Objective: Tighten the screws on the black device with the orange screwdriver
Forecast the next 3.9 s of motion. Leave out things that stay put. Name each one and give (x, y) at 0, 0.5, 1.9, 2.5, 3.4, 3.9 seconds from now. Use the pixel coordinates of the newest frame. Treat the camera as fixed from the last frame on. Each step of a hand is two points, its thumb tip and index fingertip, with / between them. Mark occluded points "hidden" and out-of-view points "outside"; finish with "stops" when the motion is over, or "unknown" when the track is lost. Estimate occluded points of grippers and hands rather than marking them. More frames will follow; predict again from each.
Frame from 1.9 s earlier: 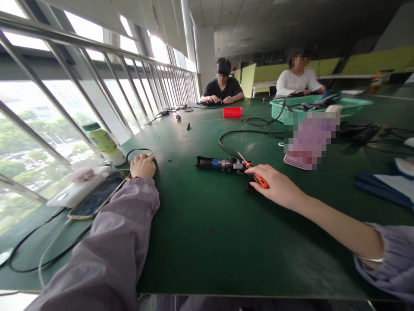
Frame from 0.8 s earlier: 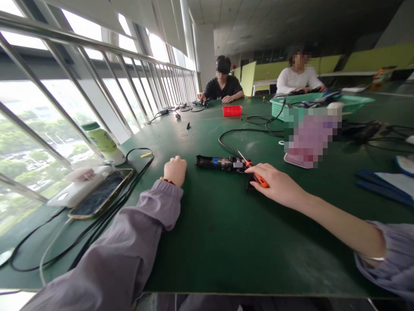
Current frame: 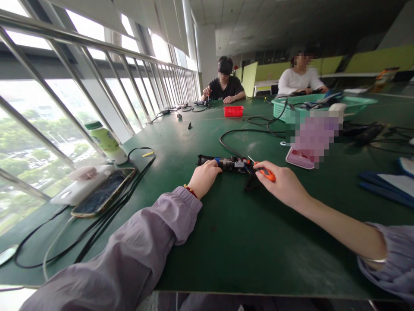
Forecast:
orange and black screwdriver: (262, 170) (252, 174) (262, 182) stops
black cylindrical corded device: (224, 164) (218, 161) (214, 162) stops
left hand: (216, 172)/(221, 173) (214, 170)/(215, 171) (215, 163)/(218, 163) (215, 164)/(219, 163) (222, 185)/(227, 183) (221, 182)/(224, 185)
right hand: (259, 174)/(255, 170) (250, 182)/(245, 173) (257, 185)/(252, 186) stops

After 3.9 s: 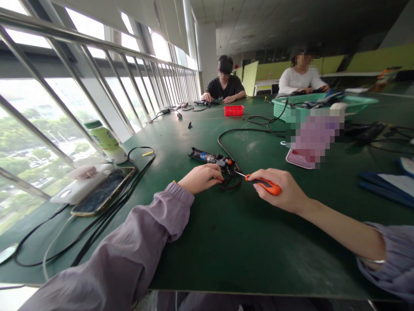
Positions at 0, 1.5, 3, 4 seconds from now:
orange and black screwdriver: (259, 181) (257, 181) (257, 173) (256, 175)
left hand: (221, 182)/(224, 184) (225, 163)/(226, 164) (218, 171)/(213, 157) (220, 172)/(214, 157)
right hand: (256, 186)/(250, 184) (253, 187)/(248, 183) (259, 179)/(258, 175) (261, 178)/(256, 173)

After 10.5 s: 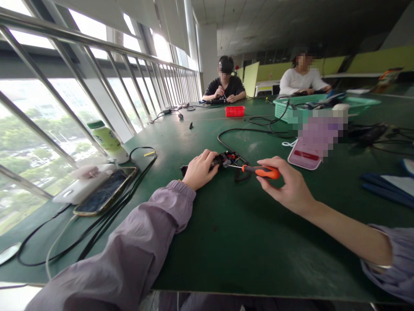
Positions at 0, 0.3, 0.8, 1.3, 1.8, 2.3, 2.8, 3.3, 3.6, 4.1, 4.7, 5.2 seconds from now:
orange and black screwdriver: (256, 170) (256, 180) (257, 173) (258, 170) (257, 174) (258, 174) (258, 171) (259, 170) (259, 174) (257, 168) (259, 175) (257, 171)
right hand: (260, 180)/(257, 168) (256, 186)/(253, 179) (259, 180)/(257, 167) (268, 174)/(260, 165) (264, 178)/(259, 170) (264, 179)/(259, 170) (265, 177)/(261, 165) (265, 174)/(263, 163) (264, 174)/(260, 168) (264, 175)/(262, 162) (262, 178)/(259, 171) (263, 177)/(262, 166)

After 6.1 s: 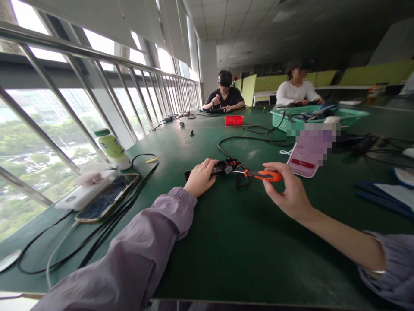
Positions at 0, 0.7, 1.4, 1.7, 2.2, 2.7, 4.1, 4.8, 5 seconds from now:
right hand: (264, 182)/(263, 169) (260, 186)/(257, 181) (261, 185)/(259, 173) (258, 187)/(256, 180) (259, 185)/(257, 175) (260, 186)/(258, 174) (261, 185)/(260, 173) (257, 188)/(255, 175) (260, 186)/(258, 173)

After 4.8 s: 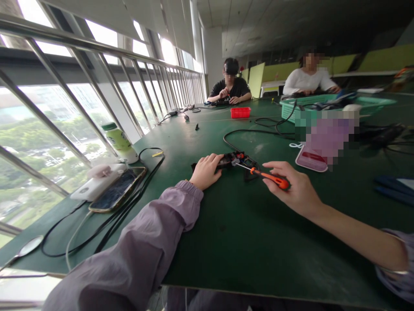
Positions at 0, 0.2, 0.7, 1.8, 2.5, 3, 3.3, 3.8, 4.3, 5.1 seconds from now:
orange and black screwdriver: (265, 175) (265, 170) (265, 176) (267, 167) (267, 172) (266, 168) (266, 175) (267, 172) (266, 168) (272, 173)
right hand: (266, 181)/(264, 168) (269, 179)/(268, 165) (267, 181)/(264, 171) (271, 176)/(271, 161) (270, 177)/(267, 167) (271, 176)/(269, 165) (268, 178)/(265, 170) (269, 178)/(267, 167) (270, 177)/(268, 164) (272, 174)/(265, 172)

